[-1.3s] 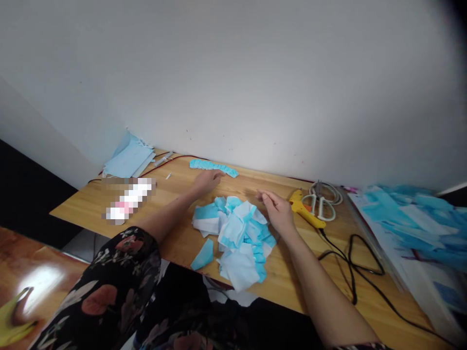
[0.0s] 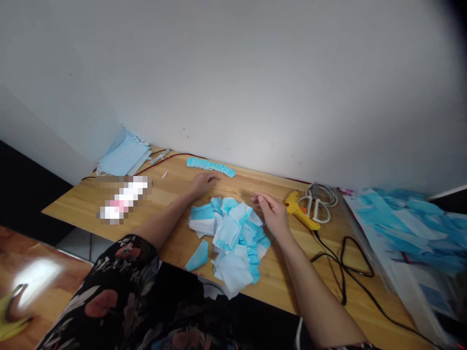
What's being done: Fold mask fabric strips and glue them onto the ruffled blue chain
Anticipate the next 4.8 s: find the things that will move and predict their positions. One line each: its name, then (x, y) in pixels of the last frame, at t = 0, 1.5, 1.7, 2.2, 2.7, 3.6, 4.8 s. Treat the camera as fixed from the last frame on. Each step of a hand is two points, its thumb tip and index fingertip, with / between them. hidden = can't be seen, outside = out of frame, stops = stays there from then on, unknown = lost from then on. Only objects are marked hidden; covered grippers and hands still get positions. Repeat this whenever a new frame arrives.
small blue mask fabric piece: (198, 257) (198, 257) (198, 257) (198, 257) (198, 257) (198, 257) (189, 253)
left hand: (214, 180)/(220, 179) (215, 180)/(221, 180) (214, 180)/(221, 180) (215, 181)/(221, 181) (220, 180)/(226, 180) (219, 175)/(224, 175) (183, 244)/(178, 250)
right hand: (259, 197)/(253, 194) (261, 196)/(255, 194) (260, 196)/(254, 193) (262, 195)/(254, 195) (260, 200)/(253, 196) (257, 211)/(245, 199) (247, 199)/(232, 181)

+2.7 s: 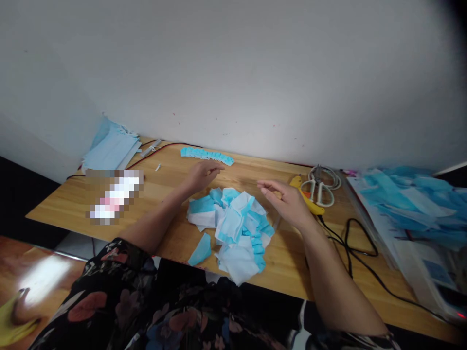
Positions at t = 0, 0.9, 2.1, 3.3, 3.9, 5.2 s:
small blue mask fabric piece: (201, 251) (201, 251) (190, 249) (255, 173) (262, 174) (252, 154)
left hand: (218, 170)/(224, 169) (216, 164)/(222, 163) (183, 241)/(178, 247) (260, 171)/(257, 176) (263, 175)/(262, 171) (256, 155)/(250, 158)
right hand: (262, 188)/(255, 184) (259, 200)/(246, 188) (250, 190)/(232, 169) (265, 176)/(266, 159) (266, 174)/(264, 174) (274, 173)/(283, 155)

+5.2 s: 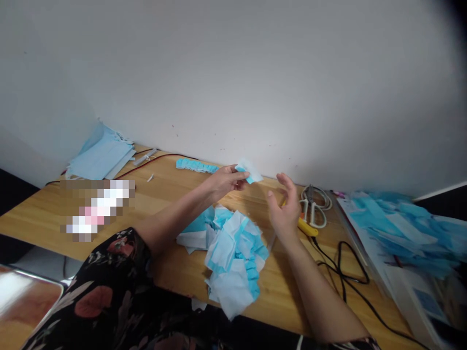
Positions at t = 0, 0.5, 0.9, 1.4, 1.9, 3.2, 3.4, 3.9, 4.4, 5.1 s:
small blue mask fabric piece: (249, 172) (258, 185) (258, 184) (261, 186) (265, 186) (259, 194) (257, 197) (256, 194) (251, 196) (261, 194)
left hand: (253, 175)/(247, 176) (259, 188)/(255, 189) (258, 188)/(254, 194) (258, 192)/(254, 193) (262, 191)/(257, 192) (260, 194)/(252, 198) (259, 196)/(251, 199) (262, 187)/(253, 196) stops
right hand: (270, 192)/(279, 176) (261, 197)/(258, 192) (263, 194)/(265, 188) (261, 194)/(265, 179) (259, 194)/(259, 185) (266, 195)/(267, 184) (265, 194)/(264, 191) (264, 195)/(260, 192) (262, 197)/(256, 193) (260, 194)/(258, 199)

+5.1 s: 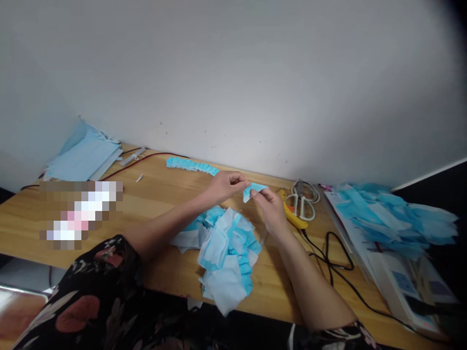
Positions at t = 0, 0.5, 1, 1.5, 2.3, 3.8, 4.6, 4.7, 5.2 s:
small blue mask fabric piece: (252, 191) (252, 189) (251, 189) (248, 191) (248, 190) (248, 191) (250, 190) (249, 191) (242, 174)
yellow hot glue gun: (291, 214) (291, 214) (291, 214) (291, 214) (291, 214) (291, 214) (291, 214) (291, 214) (281, 206)
left hand: (250, 183)/(245, 189) (252, 189)/(245, 193) (250, 182)/(243, 193) (247, 185)/(239, 192) (246, 183)/(241, 189) (248, 184)/(239, 194) (252, 190)/(244, 193) (253, 191)/(243, 193) (243, 172)/(235, 177)
right hand: (251, 191)/(250, 196) (253, 190)/(252, 199) (253, 190)/(253, 200) (250, 192)/(249, 201) (249, 192)/(248, 201) (248, 193)/(248, 202) (249, 192)/(249, 199) (249, 191)/(249, 199) (290, 216)/(279, 200)

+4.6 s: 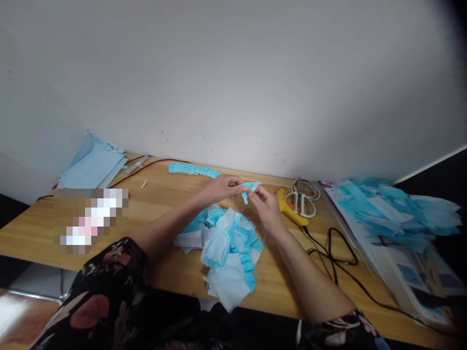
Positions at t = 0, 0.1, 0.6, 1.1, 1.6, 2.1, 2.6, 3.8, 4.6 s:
small blue mask fabric piece: (249, 190) (248, 190) (239, 175) (237, 171) (236, 179) (240, 186) (241, 187) (237, 180) (239, 182)
yellow hot glue gun: (287, 208) (287, 208) (281, 203) (309, 180) (272, 192) stops
left hand: (250, 189)/(243, 193) (251, 190)/(242, 192) (240, 173)/(234, 178) (237, 169)/(230, 177) (233, 179)/(227, 186) (237, 185)/(231, 192) (238, 188)/(231, 193) (234, 179)/(227, 188) (236, 180)/(229, 190)
right hand: (248, 192)/(248, 198) (248, 191)/(249, 199) (291, 213)/(279, 198) (304, 187)/(300, 180) (279, 194)/(265, 200) (274, 195)/(263, 199) (271, 197)/(263, 201) (273, 196)/(263, 192) (268, 197)/(262, 205)

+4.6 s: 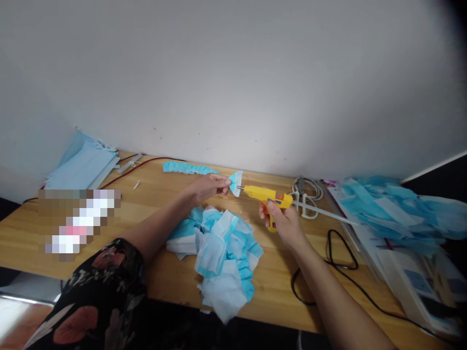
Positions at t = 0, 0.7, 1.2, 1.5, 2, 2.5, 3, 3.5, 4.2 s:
small blue mask fabric piece: (236, 183) (235, 181) (232, 177) (229, 174) (231, 176) (239, 180) (245, 188) (248, 192) (246, 194)
yellow hot glue gun: (269, 198) (267, 199) (264, 201) (276, 192) (261, 202) (244, 211) stops
left hand: (232, 182)/(225, 192) (232, 181)/(224, 190) (230, 175)/(222, 185) (227, 172)/(221, 183) (229, 174)/(222, 183) (237, 177)/(229, 185) (244, 186)/(239, 191) (246, 189)/(243, 194) (245, 192)/(239, 196)
right hand: (267, 200)/(261, 208) (265, 202)/(260, 212) (265, 204)/(254, 202) (275, 195)/(272, 183) (267, 209)/(266, 186) (268, 191)/(267, 180) (245, 189)/(244, 189) (248, 192)/(249, 194) (250, 191)/(251, 187)

